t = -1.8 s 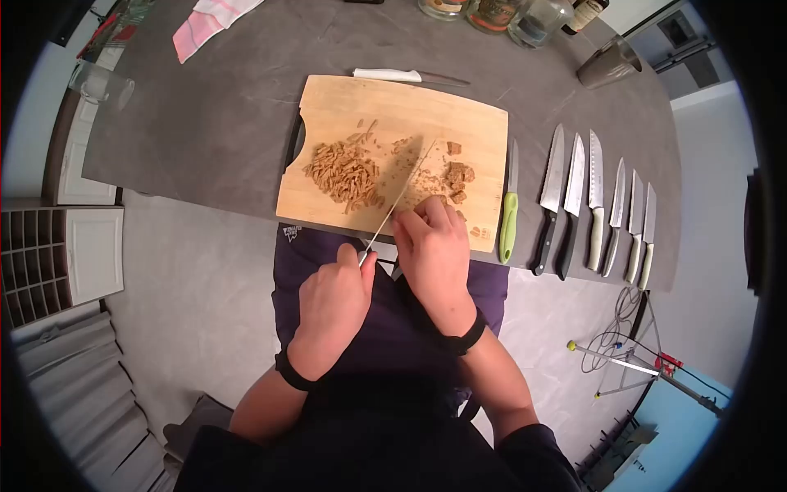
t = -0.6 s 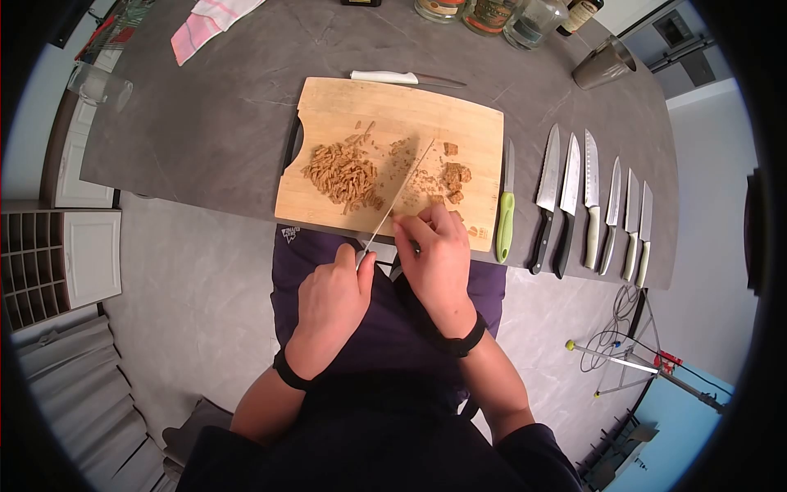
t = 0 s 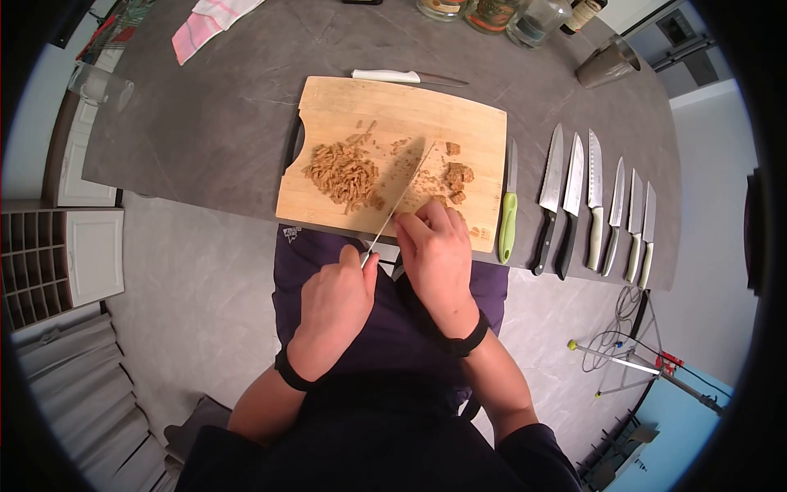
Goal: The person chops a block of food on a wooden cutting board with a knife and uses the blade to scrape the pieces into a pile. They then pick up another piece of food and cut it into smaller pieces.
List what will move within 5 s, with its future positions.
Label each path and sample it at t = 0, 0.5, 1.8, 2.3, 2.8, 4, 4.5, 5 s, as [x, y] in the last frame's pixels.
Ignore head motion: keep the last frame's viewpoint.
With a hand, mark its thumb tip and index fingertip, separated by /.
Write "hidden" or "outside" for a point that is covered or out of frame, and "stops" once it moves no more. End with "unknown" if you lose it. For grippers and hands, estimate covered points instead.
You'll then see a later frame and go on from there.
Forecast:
chef's knife: [393, 210] [398, 196] [348, 193] [360, 205] [374, 215] [374, 212] [380, 220] [379, 221]
square brown food piece: [453, 149] [453, 149] [458, 145] [392, 203] stops
left hand: [374, 258]/[352, 272] [381, 244]/[360, 259] [331, 253]/[316, 269] [341, 260]/[325, 273] [357, 269]/[340, 279] stops
right hand: [402, 227]/[401, 221] [402, 231]/[401, 225] [461, 154]/[463, 146] [396, 215]/[399, 204] stops

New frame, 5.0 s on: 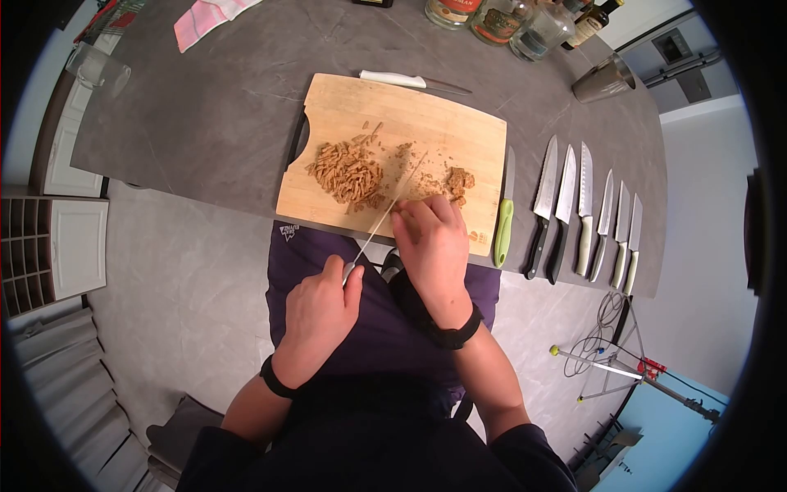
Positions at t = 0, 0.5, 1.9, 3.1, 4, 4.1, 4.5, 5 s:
chef's knife: [382, 221] [382, 222] [390, 208] hidden [400, 197] [398, 197] [383, 198] [389, 213]

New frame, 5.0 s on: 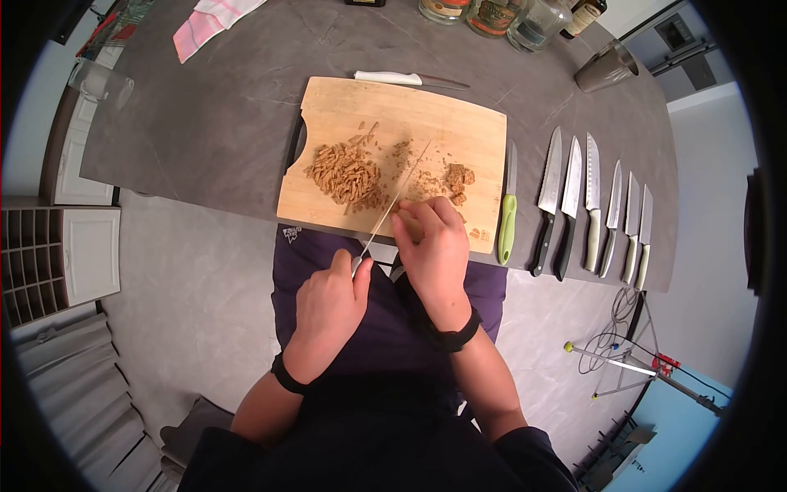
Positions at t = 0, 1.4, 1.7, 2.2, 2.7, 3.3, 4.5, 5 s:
chef's knife: [387, 213] [380, 202] [388, 210] [390, 216] [400, 200] [391, 209] [374, 203] [378, 208]
flat brown food piece: [461, 219] [461, 219] [461, 219] [461, 219] [461, 219] [461, 219] [460, 215] [404, 216]
left hand: [367, 261]/[346, 276] [366, 251]/[343, 265] [370, 260]/[348, 275] [372, 263]/[349, 278] [380, 247]/[358, 260] [371, 257]/[349, 272] [351, 260]/[333, 275] [356, 263]/[336, 276]
right hand: [399, 217]/[406, 205] [399, 216]/[406, 211] [400, 216]/[406, 213] [402, 212]/[409, 214] [402, 215]/[406, 218] [407, 223]/[407, 214] [465, 226]/[467, 213] [409, 222]/[411, 214]

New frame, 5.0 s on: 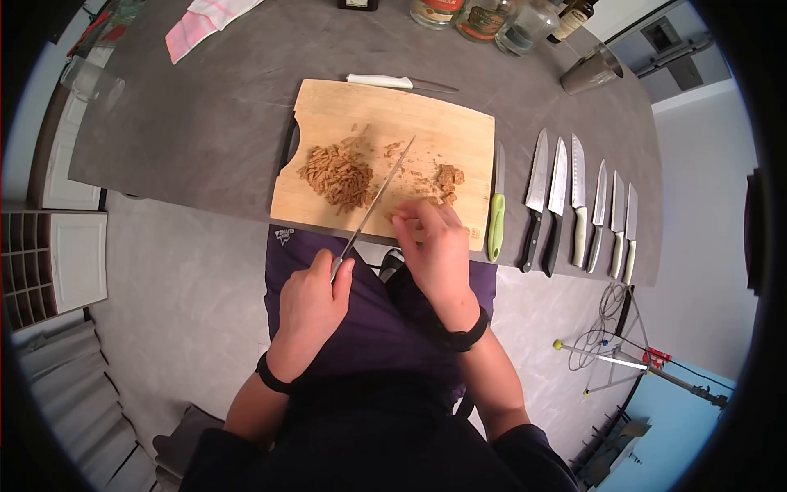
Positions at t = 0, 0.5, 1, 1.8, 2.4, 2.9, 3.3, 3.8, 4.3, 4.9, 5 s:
chef's knife: [371, 208] [373, 211] [379, 216] [379, 218] [382, 207] [384, 215] [388, 206] [386, 206] [387, 214] [391, 214] [393, 211]
left hand: [350, 262]/[331, 276] [352, 264]/[332, 278] [358, 268]/[337, 281] [361, 264]/[340, 279] [364, 255]/[341, 273] [366, 263]/[343, 279] [370, 256]/[349, 271] [366, 254]/[343, 270] [369, 261]/[347, 277] [374, 262]/[352, 276] [377, 257]/[354, 271]

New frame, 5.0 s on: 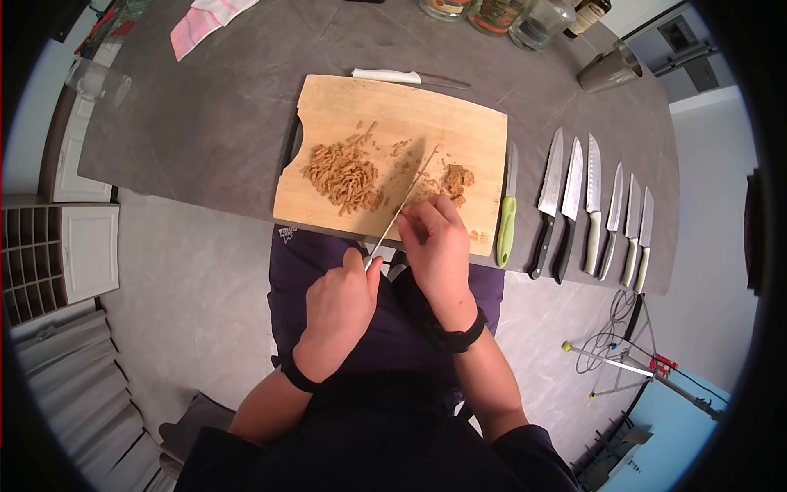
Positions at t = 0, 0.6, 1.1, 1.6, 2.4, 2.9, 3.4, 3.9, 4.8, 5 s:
chef's knife: [397, 213] [390, 208] [396, 217] [396, 217] [389, 195] [396, 213] [397, 219] [399, 217] [369, 194] [367, 196]
left hand: [380, 261]/[356, 274] [370, 258]/[346, 271] [375, 265]/[352, 279] [375, 266]/[351, 280] [369, 246]/[348, 256] [372, 261]/[350, 276] [374, 268]/[349, 280] [378, 264]/[353, 278] [346, 256]/[328, 272] [344, 257]/[326, 272]
right hand: [404, 217]/[409, 215] [403, 221]/[407, 215] [403, 222]/[409, 215] [404, 220]/[409, 216] [405, 220]/[409, 218] [405, 219]/[411, 218] [405, 220]/[411, 221] [406, 219]/[412, 220] [406, 201]/[403, 196] [468, 213]/[459, 199]

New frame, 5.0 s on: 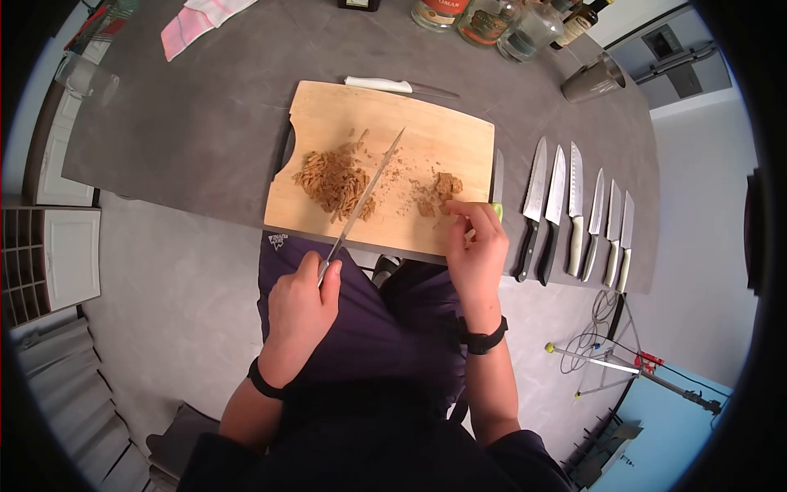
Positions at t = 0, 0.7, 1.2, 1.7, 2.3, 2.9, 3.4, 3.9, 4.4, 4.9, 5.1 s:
chef's knife: [360, 203] [365, 211] [368, 213] [367, 214] [364, 216] [363, 218] [368, 225] [375, 233] stops
brown food chunk: [443, 180] [443, 180] [443, 180] [443, 180] [447, 176] [409, 218] [402, 215] [396, 218] stops
left hand: [338, 264]/[319, 278] [340, 270]/[321, 283] [343, 271]/[323, 284] [342, 272]/[322, 283] [339, 274]/[319, 287] [338, 275]/[317, 289] [342, 280]/[322, 292] [351, 285]/[329, 297] stops
right hand: [458, 219]/[449, 206] [431, 225]/[432, 219] [423, 228]/[428, 218] [449, 231]/[451, 225] [459, 189]/[455, 173] [424, 225]/[418, 215] [410, 226]/[418, 214] [398, 227]/[407, 216] stops

